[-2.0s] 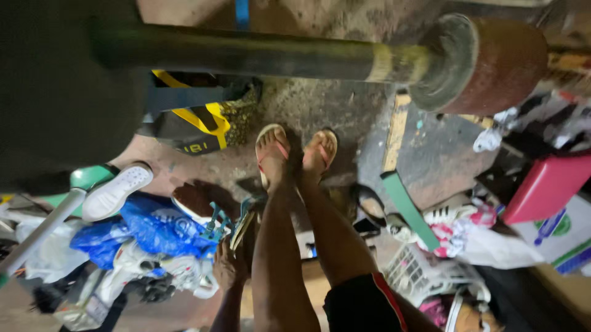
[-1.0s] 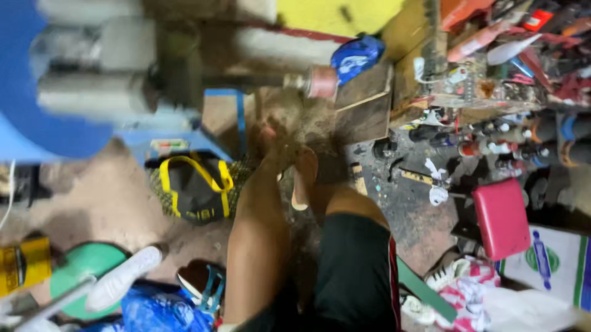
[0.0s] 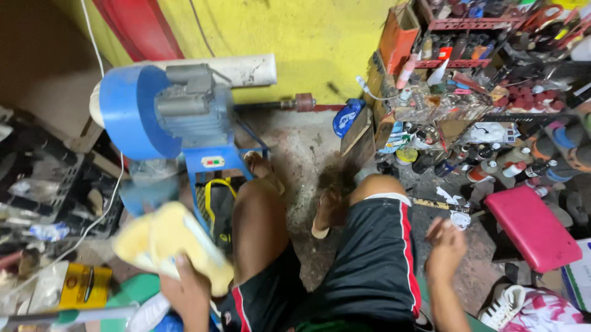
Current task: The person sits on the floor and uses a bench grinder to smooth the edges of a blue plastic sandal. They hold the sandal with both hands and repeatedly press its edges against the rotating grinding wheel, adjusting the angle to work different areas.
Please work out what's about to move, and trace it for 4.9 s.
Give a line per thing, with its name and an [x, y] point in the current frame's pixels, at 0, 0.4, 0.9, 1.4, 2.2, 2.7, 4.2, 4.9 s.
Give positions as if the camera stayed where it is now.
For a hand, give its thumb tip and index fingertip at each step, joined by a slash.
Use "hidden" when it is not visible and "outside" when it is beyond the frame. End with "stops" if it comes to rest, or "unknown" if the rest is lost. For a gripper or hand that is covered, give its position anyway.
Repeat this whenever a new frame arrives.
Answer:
blue plastic sandal upper with slots: hidden [345, 114] [331, 157] [321, 190] [376, 198] [375, 202] [336, 195] [321, 190]
blue plastic sandal upper with slots: hidden hidden hidden [296, 198] [316, 250] [301, 247] stops
pair of yellow insoles: [174, 247] [305, 170] [346, 215] [382, 234] [335, 251] stops
left hand: [185, 259]/[183, 253] [294, 175]/[296, 167] [322, 194]/[340, 193] [297, 201]/[312, 197] [327, 259]/[324, 261] [267, 199]/[261, 184] [214, 183]/[217, 183] [223, 170]/[228, 166]

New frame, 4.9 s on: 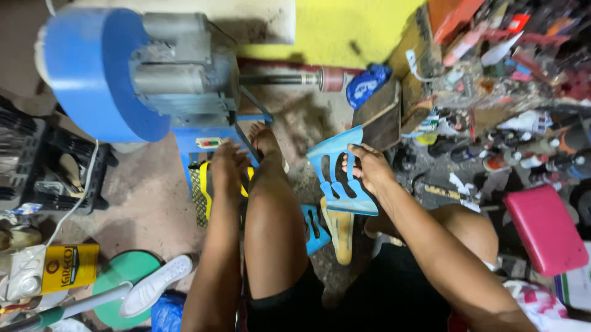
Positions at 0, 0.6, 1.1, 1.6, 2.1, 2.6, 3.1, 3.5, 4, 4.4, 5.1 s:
blue plastic sandal upper with slots: [339, 172] [338, 144] [322, 130] [323, 129] [318, 129] [320, 136] [319, 132] [320, 137] [318, 126] [319, 127] [322, 116]
left hand: [227, 141]/[232, 135] [319, 131]/[320, 132] [300, 112]/[306, 111] [299, 107]/[306, 106] [294, 108]/[301, 109] [297, 118]/[304, 113] [296, 116]/[304, 119] [301, 119]/[305, 116] [305, 106]/[304, 103] [307, 108]/[307, 106] [323, 124]/[314, 122]
right hand: [350, 146]/[348, 148] [344, 117]/[341, 119] [332, 114]/[329, 109] [335, 113]/[332, 109] [332, 111]/[328, 108] [331, 121]/[327, 112] [329, 115]/[327, 107] [332, 122]/[328, 115] [334, 108]/[334, 108] [334, 110]/[333, 109] [341, 116]/[338, 113]

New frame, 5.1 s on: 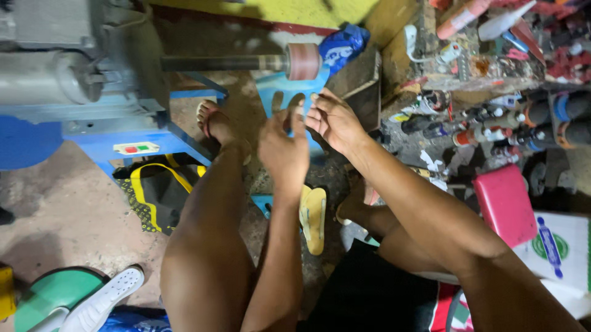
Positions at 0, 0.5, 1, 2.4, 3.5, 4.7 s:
blue plastic sandal upper with slots: [291, 100] [291, 110] [273, 110] [272, 110] [270, 100] [275, 104]
left hand: [293, 113]/[280, 109] [304, 120]/[289, 102] [294, 96]/[279, 97] [289, 118]/[281, 107] [278, 92]/[288, 87] [276, 94]/[283, 91]

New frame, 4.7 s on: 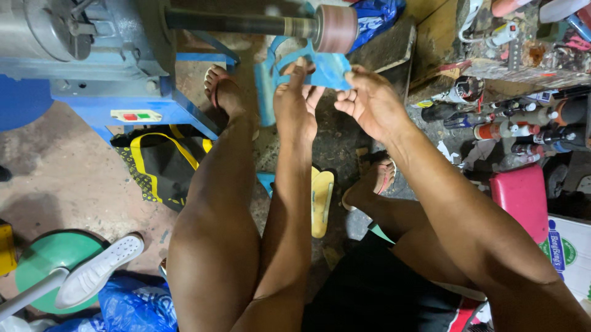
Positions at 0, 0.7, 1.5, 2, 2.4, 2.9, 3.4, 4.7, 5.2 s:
blue plastic sandal upper with slots: [297, 76] [322, 93] [315, 96] [323, 99] [320, 100] [319, 103] [333, 93] [334, 95] [339, 94]
left hand: [300, 63]/[307, 61] [311, 90]/[306, 93] [293, 51]/[285, 49] [296, 52]/[287, 45] [292, 57]/[283, 47] [295, 62]/[293, 58] [289, 51]/[300, 53] [293, 45]/[308, 51] [295, 46]/[311, 50]
right hand: [348, 74]/[340, 70] [360, 57]/[355, 62] [329, 69]/[327, 65] [335, 65]/[327, 61] [330, 67]/[325, 63] [328, 76]/[326, 71] [345, 59]/[337, 62] [334, 68]/[334, 66] [338, 67]/[328, 60]

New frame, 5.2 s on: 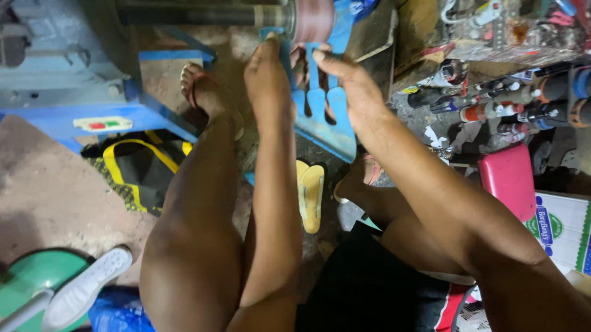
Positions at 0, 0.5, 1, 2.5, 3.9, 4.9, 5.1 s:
blue plastic sandal upper with slots: [320, 85] [315, 89] [304, 90] [339, 106] [324, 95] [334, 97] [331, 93]
left hand: [269, 36]/[287, 39] [268, 40]/[282, 54] [253, 45]/[266, 56] [330, 83]/[326, 78] [302, 68]/[312, 61] [301, 68]/[309, 69] [300, 60]/[308, 56]
right hand: [317, 56]/[306, 49] [321, 64]/[315, 64] [311, 63]/[304, 65] [343, 87]/[344, 90] [331, 58]/[325, 61] [356, 48]/[344, 54] [357, 35]/[342, 43]

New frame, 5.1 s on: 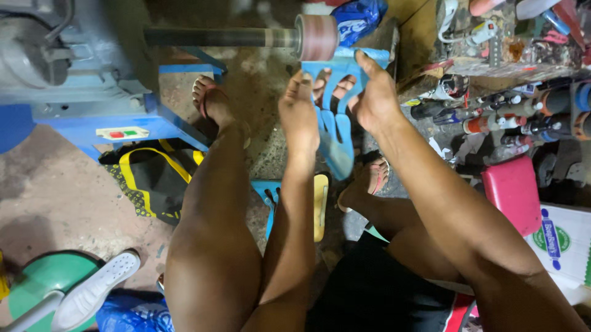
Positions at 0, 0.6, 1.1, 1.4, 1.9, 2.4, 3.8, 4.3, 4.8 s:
blue plastic sandal upper with slots: [335, 106] [336, 107] [333, 110] [322, 121] [329, 115] [321, 106] [321, 111] [321, 109] [323, 115]
left hand: [306, 76]/[314, 71] [297, 74]/[314, 77] [297, 77]/[310, 78] [302, 86]/[310, 94] [315, 81]/[323, 80] [305, 68]/[304, 58] [298, 74]/[293, 59] [298, 70]/[291, 55] [300, 74]/[290, 55]
right hand: [360, 53]/[346, 60] [349, 47]/[321, 67] [347, 52]/[329, 64] [340, 85]/[349, 57] [340, 79]/[336, 79] [339, 68]/[338, 53] [338, 78]/[330, 67] [338, 70]/[331, 70] [341, 78]/[330, 74]

